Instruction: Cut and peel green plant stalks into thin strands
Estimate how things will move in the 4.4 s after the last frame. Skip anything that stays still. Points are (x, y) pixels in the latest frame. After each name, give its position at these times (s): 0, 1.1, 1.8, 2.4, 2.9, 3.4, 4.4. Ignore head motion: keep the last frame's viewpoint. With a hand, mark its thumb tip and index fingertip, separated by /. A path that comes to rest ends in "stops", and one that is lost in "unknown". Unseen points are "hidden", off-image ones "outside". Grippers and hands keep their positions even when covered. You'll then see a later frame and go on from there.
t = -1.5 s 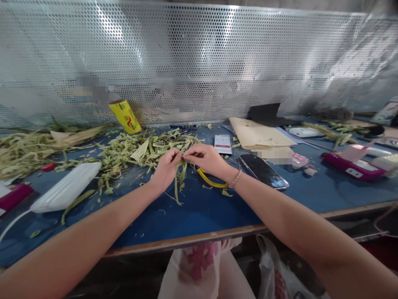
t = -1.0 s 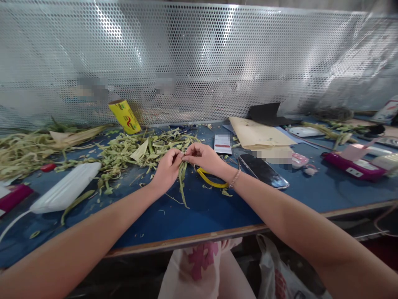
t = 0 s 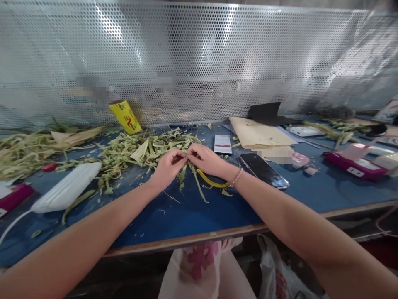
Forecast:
right hand: (188, 157)/(192, 159) (190, 156)/(190, 157) (189, 160)/(190, 160) (188, 158)/(190, 159) (187, 157)/(186, 151) (188, 159)/(186, 155) (187, 156)/(189, 159)

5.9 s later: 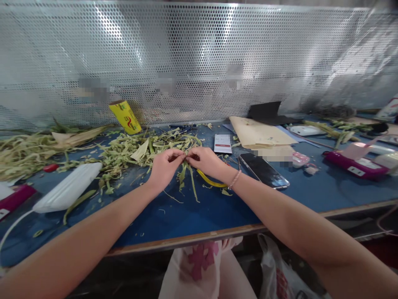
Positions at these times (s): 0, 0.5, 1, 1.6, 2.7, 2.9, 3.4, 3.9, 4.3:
right hand: (188, 159)/(189, 163) (191, 162)/(193, 162) (191, 163)/(188, 159) (189, 161)/(186, 161) (187, 160)/(192, 166) (189, 163)/(193, 167) (189, 168)/(195, 170) (189, 172)/(194, 173) (189, 172)/(195, 173)

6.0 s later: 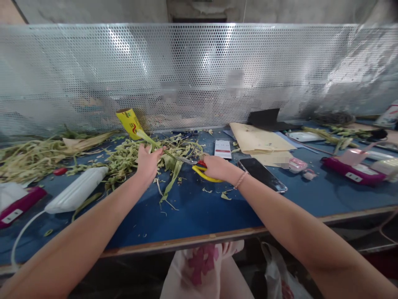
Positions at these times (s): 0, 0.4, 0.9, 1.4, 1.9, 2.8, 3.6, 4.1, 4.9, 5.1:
green plant strip bundle: hidden (145, 142) (153, 146) (158, 147) (161, 147) (161, 147) (162, 147) (161, 145) (157, 140) (158, 140)
scissors with red and yellow handles: (198, 167) (199, 163) (193, 159) (190, 160) (190, 161) (190, 163) (189, 164) (189, 162) stops
right hand: (209, 171)/(205, 168) (213, 165)/(207, 162) (190, 167)/(201, 159) (190, 168)/(199, 161) (187, 168)/(198, 163) (185, 170)/(198, 168) (183, 170)/(197, 170) (184, 167)/(198, 167) (186, 167)/(200, 161) (187, 166)/(200, 161)

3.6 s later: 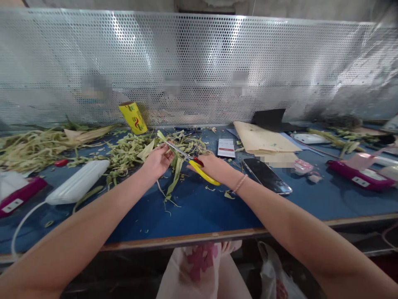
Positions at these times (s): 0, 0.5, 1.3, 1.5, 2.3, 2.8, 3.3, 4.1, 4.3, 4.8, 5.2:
green plant strip bundle: (165, 142) (164, 140) (161, 134) (161, 135) (158, 132) (156, 129) (157, 129) (174, 134) (176, 132) (180, 140) (187, 144)
scissors with red and yellow handles: (193, 160) (193, 158) (194, 156) (194, 155) (193, 156) (192, 158) (194, 157) (198, 149) (199, 149) (192, 165) (192, 170)
left hand: (169, 146)/(168, 143) (168, 145)/(167, 143) (171, 146)/(167, 138) (173, 146)/(169, 136) (170, 143)/(159, 130) (169, 142)/(157, 130) (169, 143)/(157, 130) (175, 145)/(176, 140) (175, 142)/(177, 142) (178, 153)/(176, 146) (181, 153)/(184, 150)
right hand: (186, 166)/(200, 167) (187, 163)/(200, 164) (190, 163)/(203, 158) (190, 162)/(203, 158) (188, 163)/(201, 164) (186, 164)/(202, 168) (190, 163)/(203, 168) (195, 157)/(203, 155) (194, 157)/(202, 155) (198, 165)/(198, 160) (196, 149)/(196, 147)

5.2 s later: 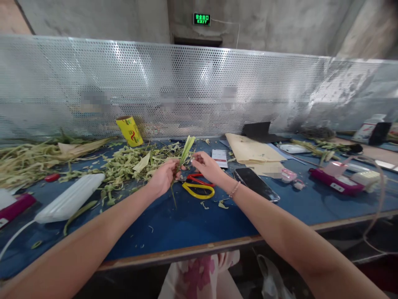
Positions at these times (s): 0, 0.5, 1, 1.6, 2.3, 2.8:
green plant strip bundle: (183, 157) (192, 163) (143, 149) (137, 156) (133, 156) (151, 167)
scissors with red and yellow handles: (187, 181) (187, 181) (186, 181) (184, 180) (188, 166) (190, 163)
left hand: (177, 165)/(180, 162) (192, 176)/(192, 173) (165, 150)/(160, 153) (160, 150)/(156, 151) (156, 148)/(151, 147) (169, 154)/(168, 148)
right hand: (191, 161)/(191, 159) (194, 157)/(195, 162) (196, 183)/(195, 178) (194, 188)/(193, 177) (182, 172)/(187, 170) (185, 166)/(187, 171)

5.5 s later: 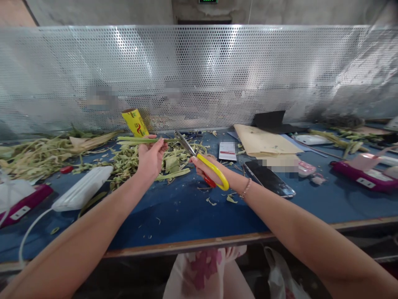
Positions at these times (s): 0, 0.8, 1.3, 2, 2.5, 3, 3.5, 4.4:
green plant strip bundle: (144, 140) (155, 133) (192, 153) (197, 158) (194, 156) (193, 155) stops
scissors with red and yellow handles: hidden (190, 167) (187, 180) stops
left hand: (164, 137)/(155, 138) (167, 141)/(166, 138) (194, 161)/(193, 158) (200, 164)/(194, 170) (198, 163)/(194, 168) (192, 162)/(192, 165) (189, 164)/(189, 163) (193, 165)/(191, 161)

